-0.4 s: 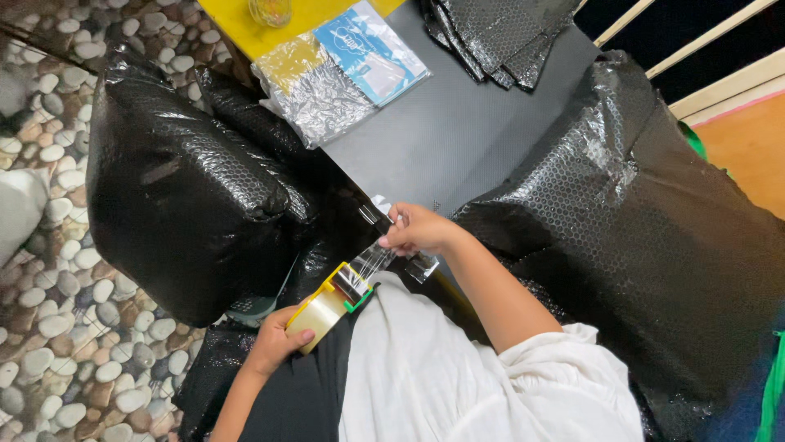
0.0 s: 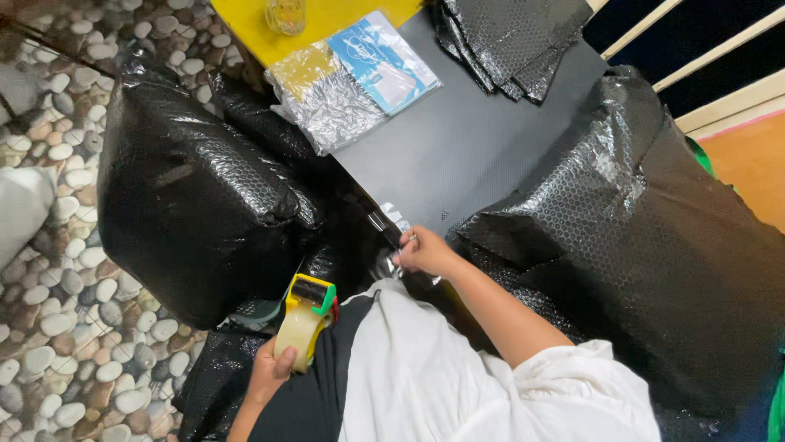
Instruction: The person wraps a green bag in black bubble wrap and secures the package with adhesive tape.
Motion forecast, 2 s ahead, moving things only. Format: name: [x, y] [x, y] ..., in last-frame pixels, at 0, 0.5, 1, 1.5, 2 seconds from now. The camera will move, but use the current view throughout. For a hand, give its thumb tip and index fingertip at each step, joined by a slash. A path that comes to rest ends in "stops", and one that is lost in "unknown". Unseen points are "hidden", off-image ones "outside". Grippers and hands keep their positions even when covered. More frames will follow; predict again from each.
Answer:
yellow and green tape dispenser with clear tape roll: [304, 319] [319, 319] [332, 308] [344, 308] [347, 308]
strip of clear adhesive tape: [390, 262] [372, 185] [370, 196] stops
left hand: [295, 347]/[303, 340] [307, 344]/[311, 331] [320, 332]/[324, 321] [335, 329]/[325, 330] [339, 331]/[322, 334]
right hand: [394, 257]/[402, 245] [375, 193]/[372, 178] [371, 193]/[392, 167] [372, 277]/[356, 264] [376, 277]/[373, 275]

